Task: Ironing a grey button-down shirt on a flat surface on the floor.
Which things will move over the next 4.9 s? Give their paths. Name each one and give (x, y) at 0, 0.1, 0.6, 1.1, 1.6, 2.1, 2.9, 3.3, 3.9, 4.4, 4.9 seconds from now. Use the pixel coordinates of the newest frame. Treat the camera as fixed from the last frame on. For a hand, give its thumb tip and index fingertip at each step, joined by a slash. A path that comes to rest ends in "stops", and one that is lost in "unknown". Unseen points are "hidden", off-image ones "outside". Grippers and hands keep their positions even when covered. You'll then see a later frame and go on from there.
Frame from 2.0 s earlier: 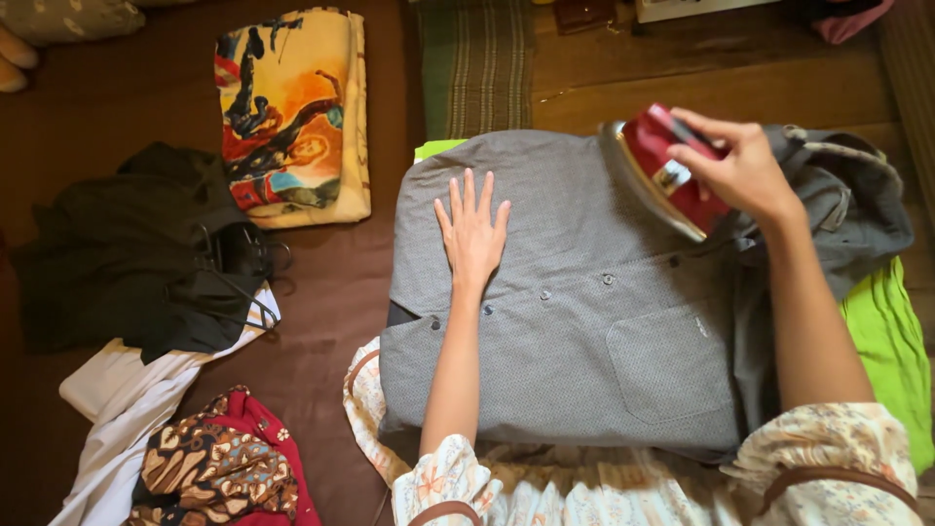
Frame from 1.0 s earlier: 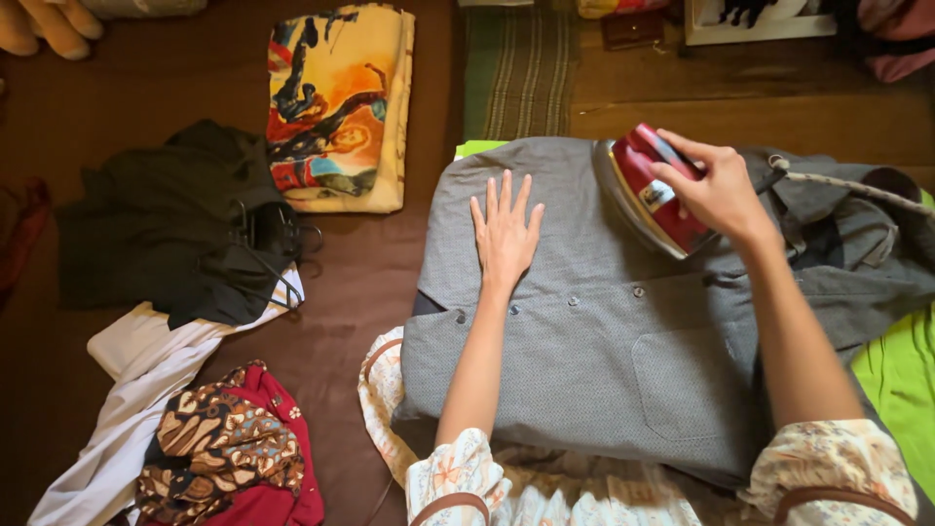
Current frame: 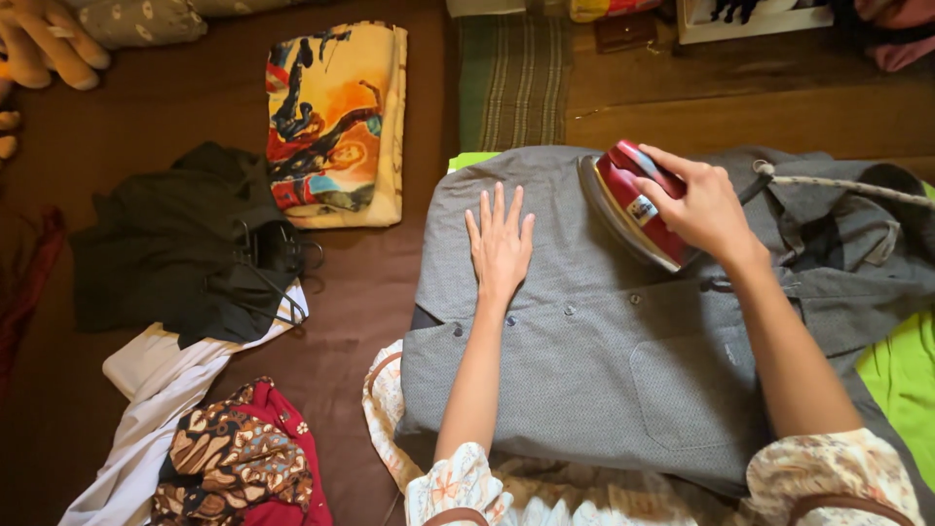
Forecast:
red clothes iron: (638, 205) (639, 205) (628, 194) (635, 194) (647, 189) (689, 191) (670, 205) (668, 189) (653, 209) (652, 202) (656, 193)
right hand: (639, 186)/(645, 150) (642, 186)/(645, 147) (627, 170)/(639, 135) (636, 179)/(646, 141) (644, 178)/(654, 137) (691, 163)/(714, 121) (678, 182)/(687, 138) (675, 158)/(686, 123) (661, 184)/(665, 147) (658, 175)/(667, 138) (657, 169)/(662, 135)

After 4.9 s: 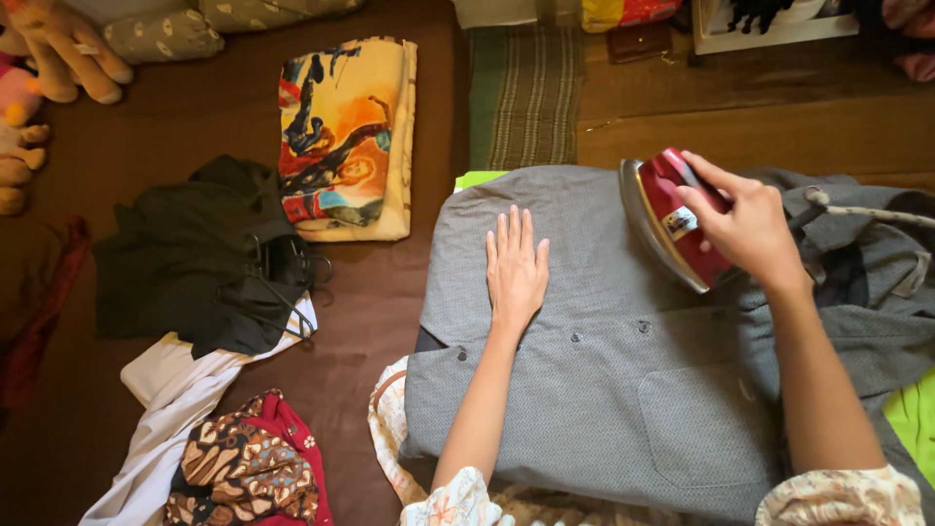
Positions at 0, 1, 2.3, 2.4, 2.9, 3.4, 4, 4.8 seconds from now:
red clothes iron: (675, 219) (681, 224) (677, 229) (675, 240) (679, 240) (672, 235) (713, 233) (697, 214)
right hand: (677, 195)/(682, 159) (689, 206)/(689, 165) (681, 198)/(685, 161) (680, 216)/(673, 179) (683, 216)/(676, 178) (679, 211)/(678, 170) (721, 209)/(721, 165) (699, 194)/(707, 165)

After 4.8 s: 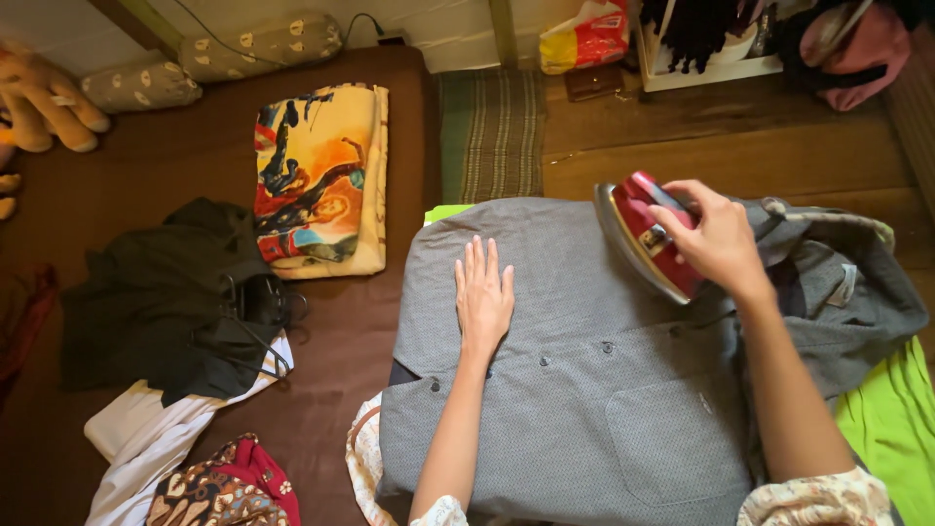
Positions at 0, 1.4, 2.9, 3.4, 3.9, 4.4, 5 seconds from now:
red clothes iron: (652, 235) (612, 273) (616, 259) (617, 252) (647, 241) (673, 231) (663, 228)
right hand: (652, 217)/(657, 190) (619, 263)/(600, 231) (625, 244)/(619, 206) (633, 233)/(629, 191) (663, 223)/(661, 176) (685, 212)/(685, 166) (672, 210)/(672, 172)

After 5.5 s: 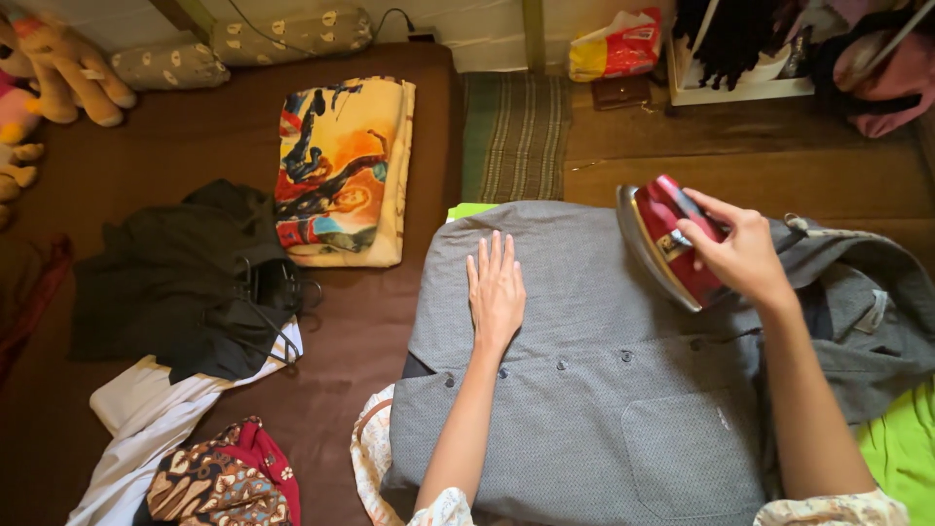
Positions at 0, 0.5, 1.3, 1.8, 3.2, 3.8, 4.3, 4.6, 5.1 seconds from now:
red clothes iron: (671, 241) (651, 246) (641, 260) (671, 259) (676, 250) (644, 274) (632, 273) (626, 242) (646, 237)
right hand: (685, 223)/(692, 189) (667, 229)/(670, 195) (654, 258)/(646, 221) (687, 253)/(678, 214) (695, 231)/(697, 196) (663, 268)/(647, 224) (649, 262)/(638, 224) (637, 230)/(646, 192) (658, 223)/(664, 185)

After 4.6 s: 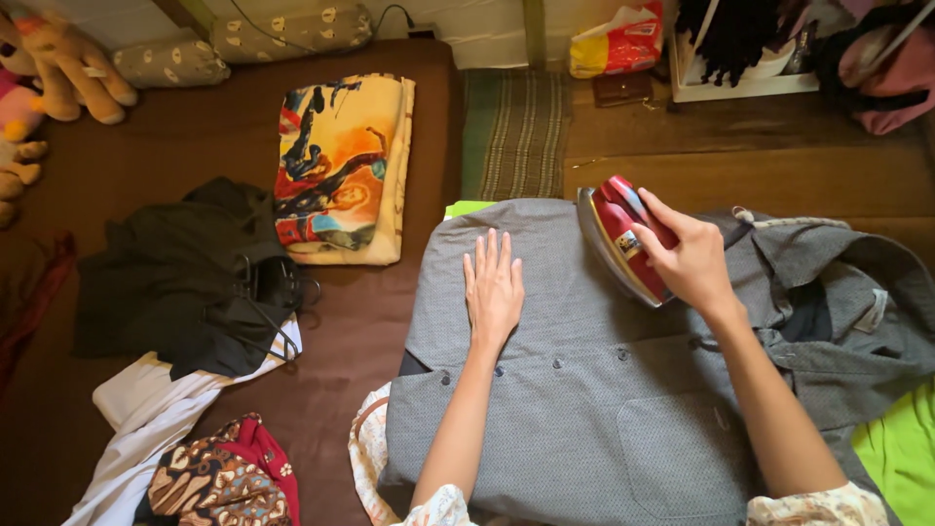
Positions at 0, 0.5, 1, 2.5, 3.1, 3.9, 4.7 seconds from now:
red clothes iron: (624, 240) (644, 234) (679, 237) (648, 264) (633, 257) (643, 274) (696, 238)
right hand: (635, 227)/(645, 189) (656, 220)/(662, 182) (696, 227)/(697, 189) (662, 268)/(652, 231) (645, 259)/(639, 220) (658, 265)/(646, 226) (715, 231)/(718, 192)

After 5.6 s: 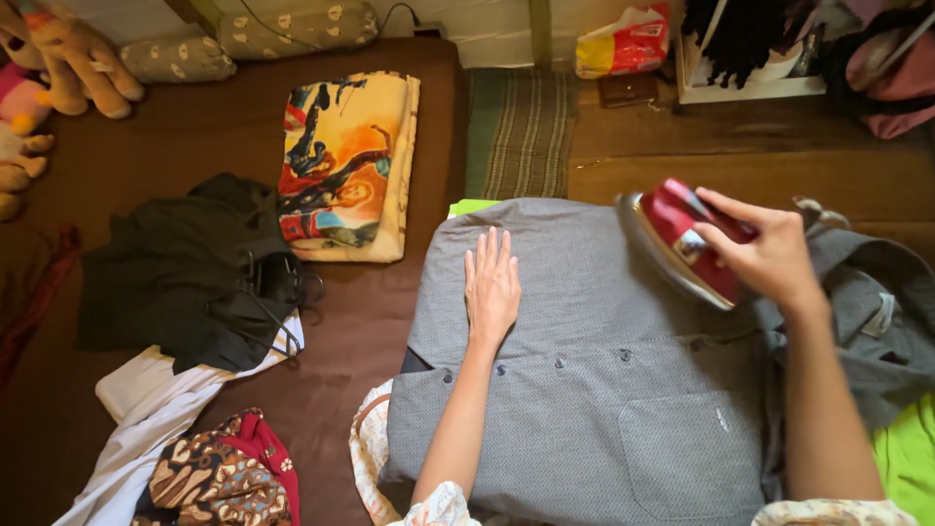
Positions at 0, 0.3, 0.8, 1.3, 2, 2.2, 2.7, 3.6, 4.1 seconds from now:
red clothes iron: (684, 243) (670, 248) (655, 259) (627, 264) (623, 264) (625, 251) (658, 251) (702, 247) (700, 254)
right hand: (695, 239)/(698, 200) (702, 244)/(698, 193) (683, 250)/(677, 208) (651, 254)/(645, 212) (636, 263)/(629, 225) (645, 242)/(644, 203) (676, 244)/(681, 209) (716, 247)/(719, 208) (716, 253)/(709, 208)

